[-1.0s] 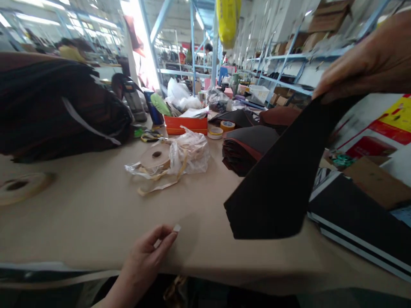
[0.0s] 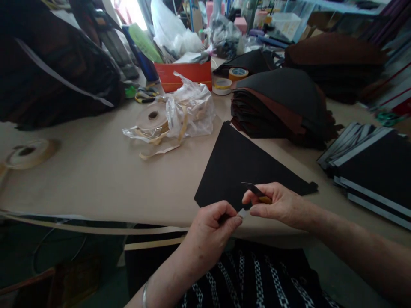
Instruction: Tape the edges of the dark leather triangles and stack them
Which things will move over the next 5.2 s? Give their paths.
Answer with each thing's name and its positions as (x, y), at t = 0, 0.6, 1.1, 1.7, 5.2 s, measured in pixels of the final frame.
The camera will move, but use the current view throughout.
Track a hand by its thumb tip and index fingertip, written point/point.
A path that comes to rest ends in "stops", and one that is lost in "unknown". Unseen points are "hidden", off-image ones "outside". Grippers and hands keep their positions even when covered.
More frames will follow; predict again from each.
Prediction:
yellow-handled knife: (257, 192) (271, 193) (320, 173) (315, 174) hidden
long adhesive tape strip: (241, 213) (259, 208) (266, 196) (265, 197) (158, 228)
left hand: (239, 218)/(235, 227) (255, 216)/(241, 226) (239, 203)/(224, 218) (238, 204)/(224, 217) (90, 218)/(87, 224)
right hand: (247, 214)/(244, 208) (269, 207)/(273, 210) (317, 184)/(318, 186) (318, 185)/(317, 189) (219, 221)/(209, 210)

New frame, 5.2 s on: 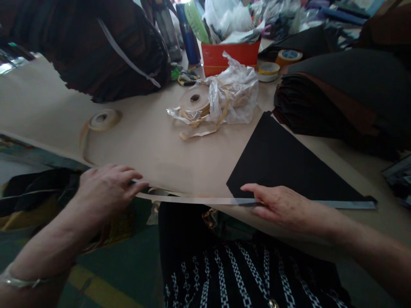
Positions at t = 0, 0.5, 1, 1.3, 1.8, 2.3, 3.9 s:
yellow-handled knife: hidden (253, 211) (248, 214) (246, 214) (257, 215) (271, 216) (313, 197)
long adhesive tape strip: (196, 200) (176, 201) (174, 200) (174, 201) (181, 205) (180, 194) (210, 195)
left hand: (145, 178)/(141, 183) (227, 200)/(224, 199) (227, 200)/(221, 204) (227, 200)/(220, 205) (232, 211)/(234, 215) (240, 203)/(232, 215) (272, 202)/(267, 213)
right hand: (253, 208)/(242, 196) (249, 206)/(241, 204) (245, 208)/(236, 192) (245, 210)/(236, 195) (242, 208)/(234, 198) (267, 212)/(257, 190) (297, 210)/(288, 200)

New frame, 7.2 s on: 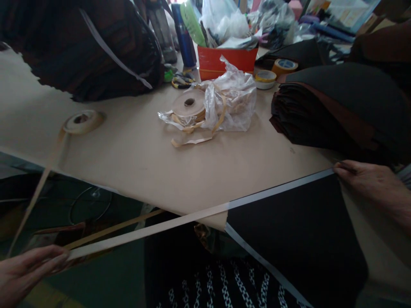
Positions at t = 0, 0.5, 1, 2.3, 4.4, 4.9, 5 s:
dark leather triangle: (299, 235) (299, 235) (299, 235) (299, 235) outside outside outside
dark leather triangle: (353, 92) (353, 92) (353, 92) (353, 92) (353, 92) (345, 81) (345, 79)
yellow-handled knife: hidden hidden (250, 205) (238, 228) outside (350, 111) (342, 113)
long adhesive tape strip: (193, 217) (178, 221) (171, 223) (150, 216) hidden hidden hidden
right hand: (335, 170)/(335, 167) (275, 201)/(264, 198) (246, 216)/(239, 206) (237, 217)/(226, 201) outside (355, 113)/(355, 106) (357, 110)/(352, 110)

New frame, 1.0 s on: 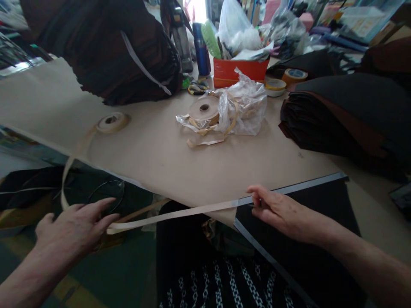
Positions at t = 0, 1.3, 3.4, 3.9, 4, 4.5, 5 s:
dark leather triangle: (308, 244) (308, 244) outside outside stops
dark leather triangle: (360, 101) (360, 101) (360, 101) (353, 91) (353, 89) (315, 127) (293, 184)
yellow-handled knife: (258, 201) (246, 222) outside (357, 119) (350, 121) (353, 178) (359, 236)
long adhesive tape strip: (186, 212) (169, 205) hidden hidden hidden (238, 181) (290, 217)
left hand: (112, 210)/(118, 207) (229, 202)/(224, 207) unknown
right hand: (254, 210)/(248, 201) (245, 212)/(236, 198) outside (362, 121)/(362, 115) (364, 118)/(360, 118) (361, 172)/(346, 168) (348, 235)/(331, 219)

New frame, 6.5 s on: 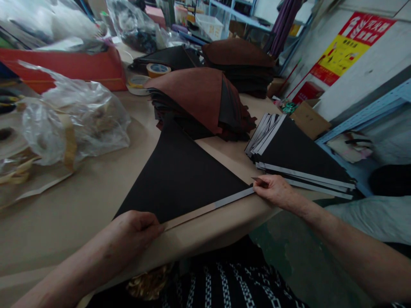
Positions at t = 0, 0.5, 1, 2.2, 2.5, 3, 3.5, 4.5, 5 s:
yellow-handled knife: (259, 181) (257, 184) (255, 185) (245, 194) (244, 194) (244, 192) (224, 192) (135, 238) (145, 254)
long adhesive tape strip: (209, 208) (208, 209) (208, 209) (130, 245) (125, 247) (114, 252) (47, 286) hidden hidden
left hand: (165, 227)/(152, 244) (164, 225)/(150, 242) (164, 226)/(152, 243) outside outside outside outside (106, 276)/(100, 266) (105, 262)/(107, 259)
right hand: (256, 188)/(255, 192) (257, 190)/(258, 194) (256, 190)/(257, 188) (236, 201)/(240, 203) (235, 204)/(237, 203) (235, 205)/(238, 204) (223, 204)/(223, 199) (120, 241)/(123, 244) (130, 248)/(124, 234)

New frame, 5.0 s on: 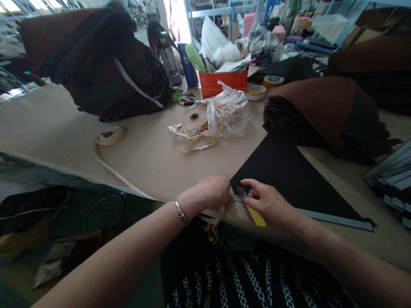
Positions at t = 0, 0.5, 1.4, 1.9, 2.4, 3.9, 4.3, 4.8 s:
dark leather triangle: (289, 180) (289, 180) (289, 180) (289, 180) (285, 178) (299, 218) (316, 193) (316, 193)
yellow-handled knife: (252, 208) (245, 212) (244, 214) (247, 216) (338, 182) (346, 240) (291, 206) (288, 203)
long adhesive tape strip: (138, 190) (139, 190) (142, 192) (165, 190) (188, 188) (195, 195) (204, 204) (266, 215)
left hand: (231, 198)/(226, 197) (231, 196)/(225, 196) (231, 196)/(227, 198) (227, 203)/(217, 212) (245, 201)/(239, 211) (254, 207)/(244, 218) (269, 214)/(260, 226) (263, 221)/(255, 230)
right hand: (245, 199)/(239, 188) (241, 203)/(236, 188) (241, 204)/(235, 192) (244, 209)/(237, 190) (334, 187)/(330, 188) (341, 236)/(337, 240) (277, 220)/(276, 218) (278, 214)/(284, 221)

